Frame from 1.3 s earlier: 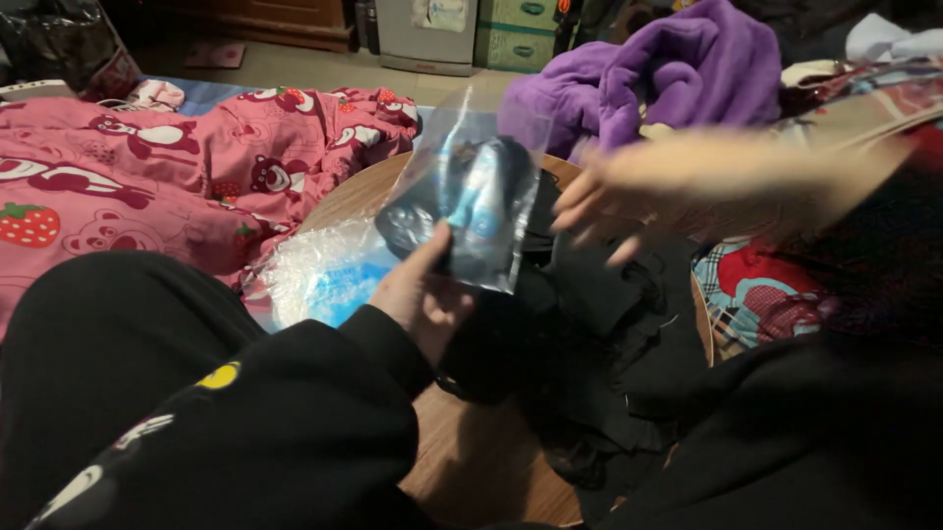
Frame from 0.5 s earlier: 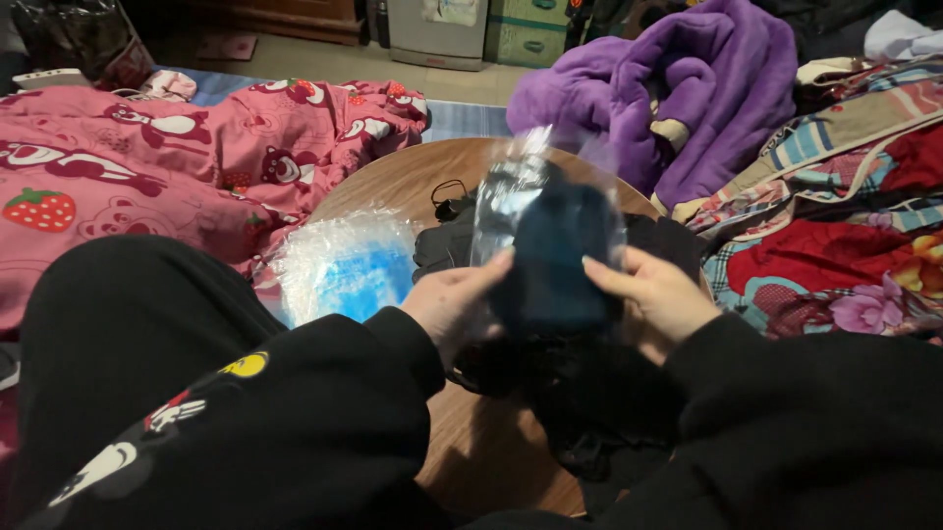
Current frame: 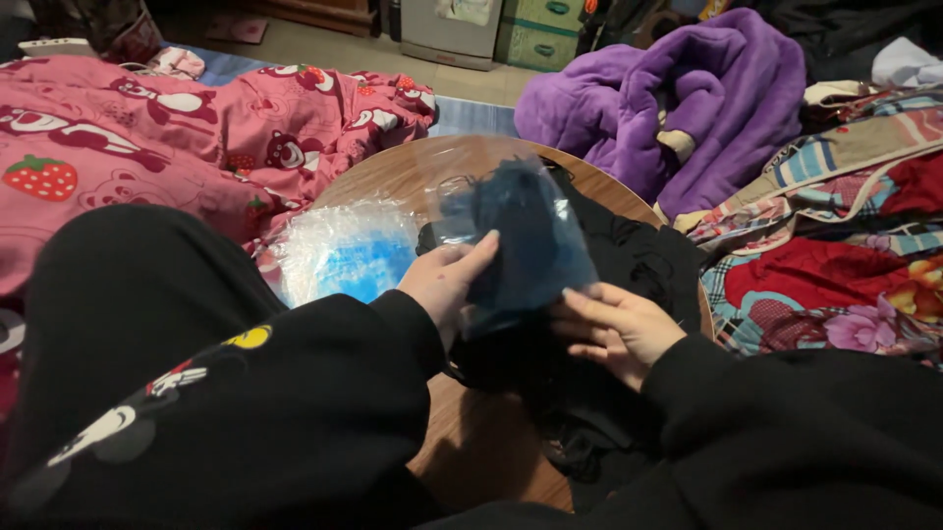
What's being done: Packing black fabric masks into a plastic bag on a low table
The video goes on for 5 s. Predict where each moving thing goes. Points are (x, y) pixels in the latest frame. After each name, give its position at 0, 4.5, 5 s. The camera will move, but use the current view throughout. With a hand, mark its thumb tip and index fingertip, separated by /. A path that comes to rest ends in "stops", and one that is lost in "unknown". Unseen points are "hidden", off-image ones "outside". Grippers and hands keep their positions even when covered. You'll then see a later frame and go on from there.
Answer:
left hand: (515, 239)/(503, 260) (483, 309)/(488, 322) (483, 306)/(488, 319)

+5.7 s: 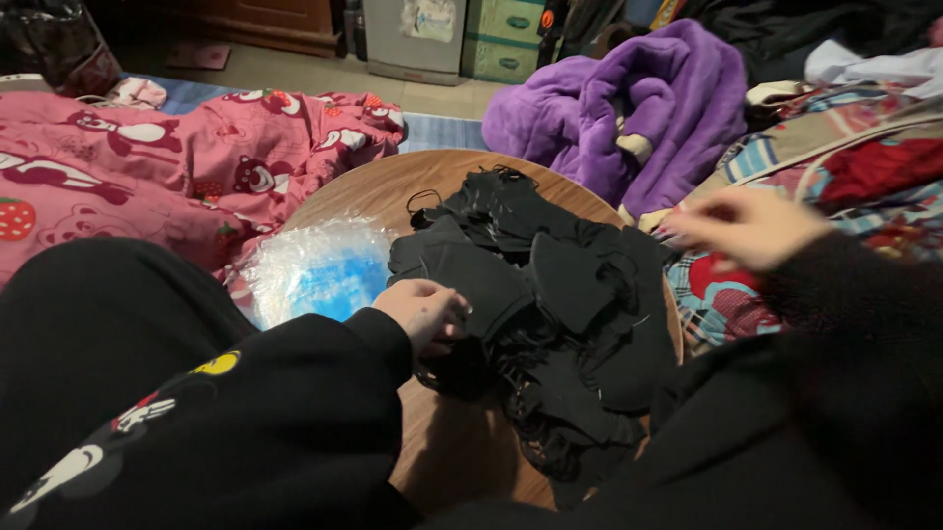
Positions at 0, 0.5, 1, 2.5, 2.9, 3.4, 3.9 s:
black fabric mask: (569, 280) (565, 269) (567, 278) (370, 190) (368, 192) (371, 203) (415, 242)
black fabric mask: hidden hidden hidden (478, 303) (487, 292) (561, 281) (539, 273)
left hand: (448, 299)/(464, 314) (467, 290)/(478, 301) (474, 299)/(486, 309) (357, 181)/(376, 195) (356, 187)/(377, 201) (359, 188)/(380, 203) (403, 214)/(407, 237)
right hand: (688, 226)/(696, 230) (562, 300)/(567, 231) (570, 259)/(579, 243) (486, 317)/(524, 280) (486, 299)/(509, 286) (583, 242)/(600, 226) (542, 294)/(573, 251)

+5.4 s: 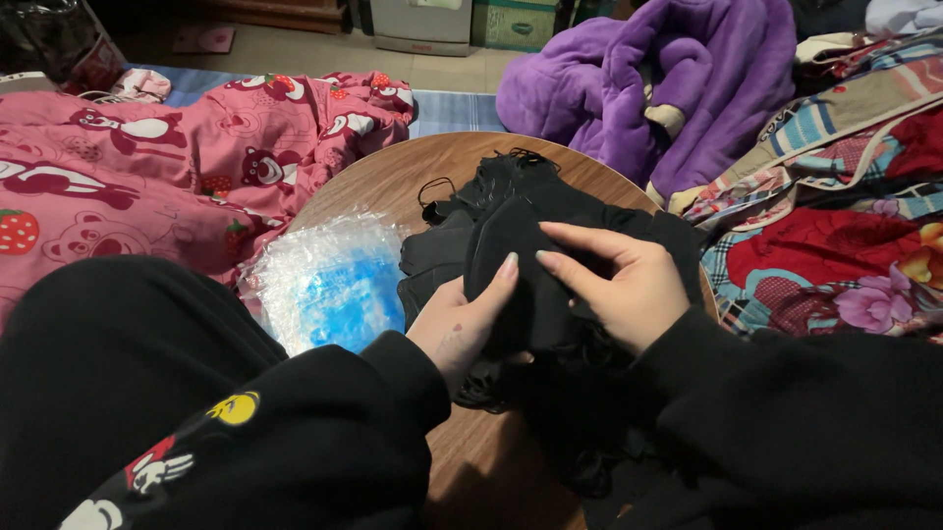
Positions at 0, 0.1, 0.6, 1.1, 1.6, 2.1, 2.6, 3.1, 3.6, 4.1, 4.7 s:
black fabric mask: (508, 280) (509, 280) (513, 280) (502, 272) (452, 250) (460, 255) (489, 265) (521, 282) (523, 290) (523, 304) (469, 256)
black fabric mask: hidden hidden hidden hidden (576, 264) (602, 253) (550, 266) (533, 279) (531, 285) hidden hidden
left hand: (527, 258)/(531, 297) (529, 261)/(530, 301) (521, 270)/(520, 309) (504, 258)/(502, 295) (431, 232)/(443, 260) (442, 235)/(459, 266) (504, 248)/(508, 282) (543, 271)/(533, 316) (534, 280)/(523, 319) (541, 311)/(529, 324) (490, 244)/(487, 293)
right hand: (542, 263)/(548, 226) (538, 264)/(542, 228) (533, 267)/(536, 233) (537, 283)/(548, 270) (567, 287)/(608, 238) (637, 215)/(661, 209) (572, 242)/(587, 216) (540, 258)/(546, 235) (546, 263)/(549, 241) (517, 283)/(509, 241) (560, 292)/(559, 242)

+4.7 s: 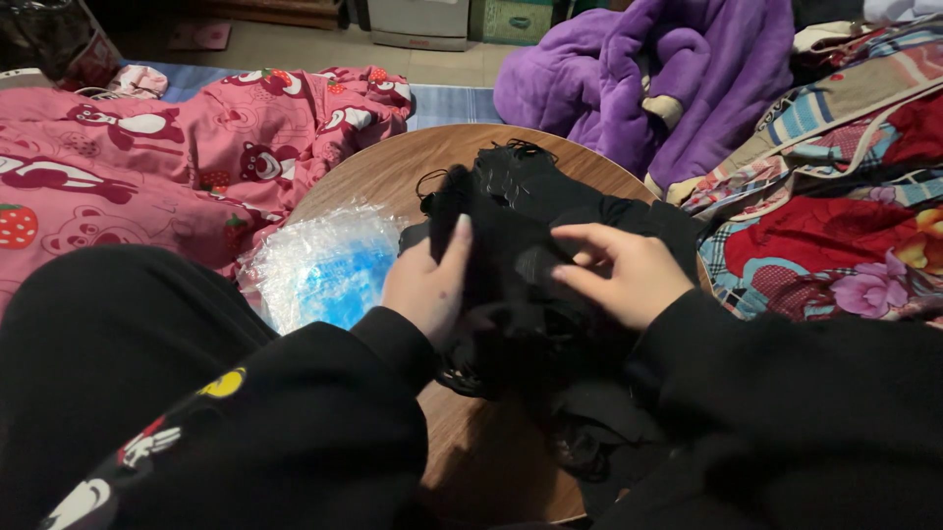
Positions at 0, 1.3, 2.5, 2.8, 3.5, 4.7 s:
black fabric mask: (464, 243) (471, 250) (520, 277) (520, 278) (518, 294) (447, 248)
black fabric mask: hidden (610, 219) (529, 274) (529, 275) hidden hidden
left hand: (485, 230)/(483, 280) (473, 228)/(482, 258) (547, 268)/(539, 301) (543, 277)/(533, 305) (539, 316)/(523, 333) (447, 220)/(478, 257)
right hand: (557, 279)/(555, 230) (664, 182)/(677, 177) (542, 250)/(543, 231) (542, 251)/(542, 233) (512, 265)/(501, 223) (574, 251)/(606, 215)

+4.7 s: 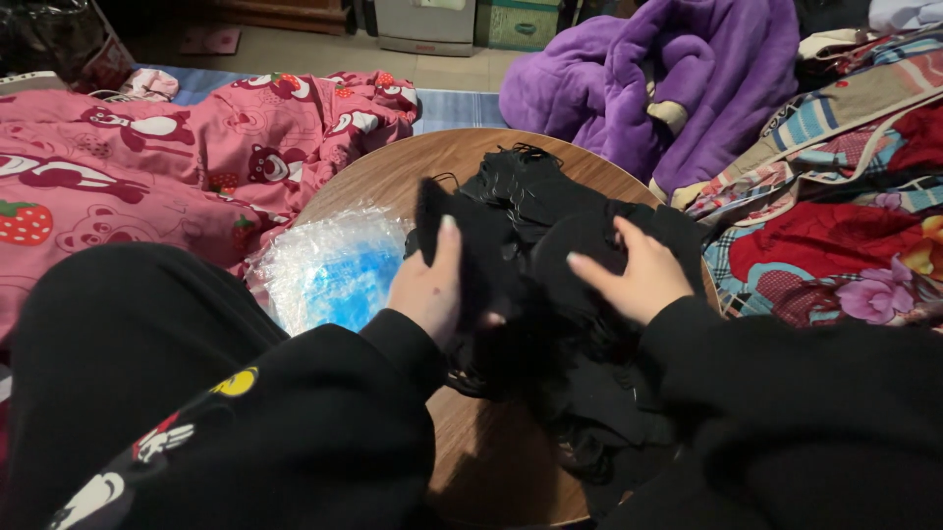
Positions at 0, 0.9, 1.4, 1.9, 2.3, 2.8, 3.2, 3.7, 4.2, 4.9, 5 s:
black fabric mask: (454, 250) (480, 261) (496, 291) (497, 283) (524, 297) (516, 288) stops
black fabric mask: (578, 262) (590, 260) (611, 231) (539, 284) (529, 292) hidden hidden hidden hidden hidden hidden
left hand: (455, 223)/(485, 260) (468, 228)/(496, 262) (483, 252)/(496, 288) (520, 247)/(514, 292) (552, 289)/(539, 312) (541, 296)/(527, 323) (519, 305)/(512, 294) (516, 307)/(507, 294) (507, 309)/(501, 298) stops
right hand: (579, 255)/(612, 220) (612, 238)/(628, 228) (673, 185)/(682, 186) (547, 253)/(558, 227) (541, 265)/(542, 242) (536, 267)/(536, 252) (501, 260)/(519, 228) (500, 267)/(518, 233) (500, 272)/(519, 235) stops

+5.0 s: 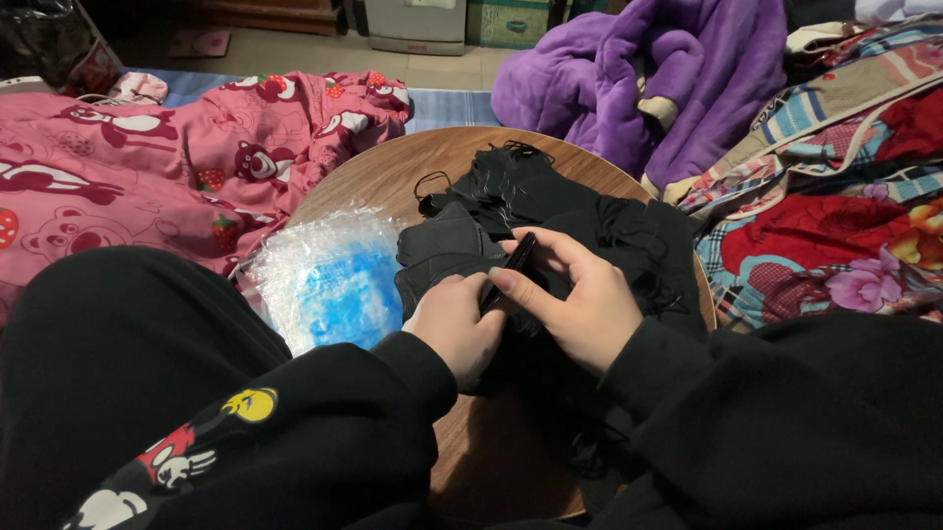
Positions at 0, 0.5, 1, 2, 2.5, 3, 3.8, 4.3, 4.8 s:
black fabric mask: (510, 280) (508, 280) (525, 291) (527, 290) (535, 304) (496, 273) (464, 267) (455, 268) (508, 279)
black fabric mask: hidden hidden (575, 254) (575, 254) (568, 254) (579, 253) (584, 248) (521, 252) (512, 277)
left hand: (496, 312)/(489, 297) (498, 309)/(494, 305) (522, 326)/(514, 336) (532, 324)/(524, 340) (539, 326)/(527, 347) (513, 263)/(502, 305) (468, 227)/(481, 274) (454, 212)/(480, 260) (540, 265)/(525, 295)
right hand: (488, 277)/(506, 234) (533, 252)/(538, 232) (564, 283)/(601, 236) (573, 287)/(601, 249) (570, 284)/(601, 240) (587, 254)/(606, 231) (618, 226)/(637, 213) (545, 213)/(564, 193) (528, 250)/(533, 229)

